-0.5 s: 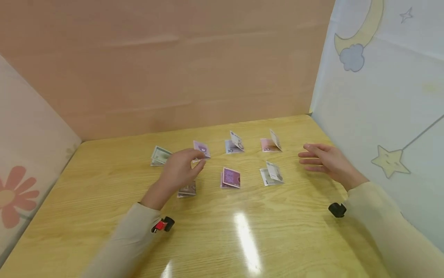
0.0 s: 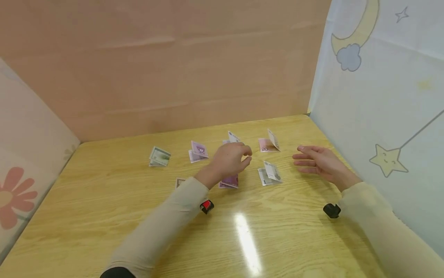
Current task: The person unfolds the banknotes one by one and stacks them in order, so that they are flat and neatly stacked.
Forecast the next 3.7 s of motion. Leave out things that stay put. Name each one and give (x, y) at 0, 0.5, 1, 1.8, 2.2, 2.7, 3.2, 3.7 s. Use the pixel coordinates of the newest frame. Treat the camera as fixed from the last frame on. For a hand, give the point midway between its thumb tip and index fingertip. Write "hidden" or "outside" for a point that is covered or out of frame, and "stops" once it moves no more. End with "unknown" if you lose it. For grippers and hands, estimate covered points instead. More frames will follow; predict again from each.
left hand: (254, 158) (272, 147) (275, 152) (268, 165) (268, 165) (270, 164) (269, 164) (264, 153)
right hand: (304, 149) (305, 151) (307, 150) (289, 141) (283, 138) (281, 140) (283, 139) (282, 135)

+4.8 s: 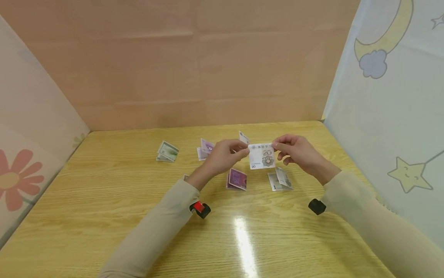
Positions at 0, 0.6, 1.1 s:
pink 20 play banknote: (262, 156) (245, 170) (233, 180)
left hand: (253, 151) (239, 164) (226, 173)
right hand: (278, 146) (261, 160) (248, 161)

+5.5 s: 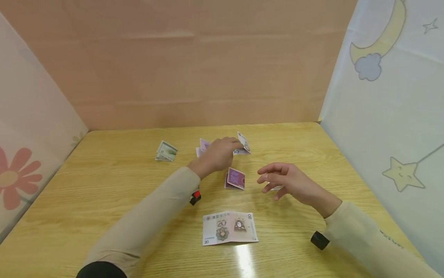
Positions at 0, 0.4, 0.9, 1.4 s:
left hand: (239, 151) (240, 154) (237, 161) (237, 162)
right hand: (265, 177) (266, 178) (259, 159) (258, 135)

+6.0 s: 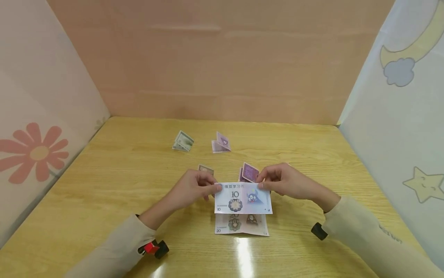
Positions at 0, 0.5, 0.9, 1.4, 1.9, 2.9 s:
blue 10 play banknote: (243, 198) (239, 213) (241, 219) stops
left hand: (222, 191) (222, 204) (223, 211) (223, 212) (223, 213) (226, 184)
right hand: (262, 188) (262, 205) (261, 210) (260, 211) (260, 212) (260, 205)

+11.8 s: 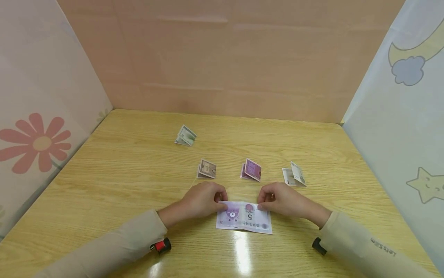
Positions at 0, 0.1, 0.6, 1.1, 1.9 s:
left hand: (229, 209) (229, 209) (229, 208) (221, 196) (185, 143)
right hand: (263, 209) (263, 209) (263, 209) (262, 200) (229, 164)

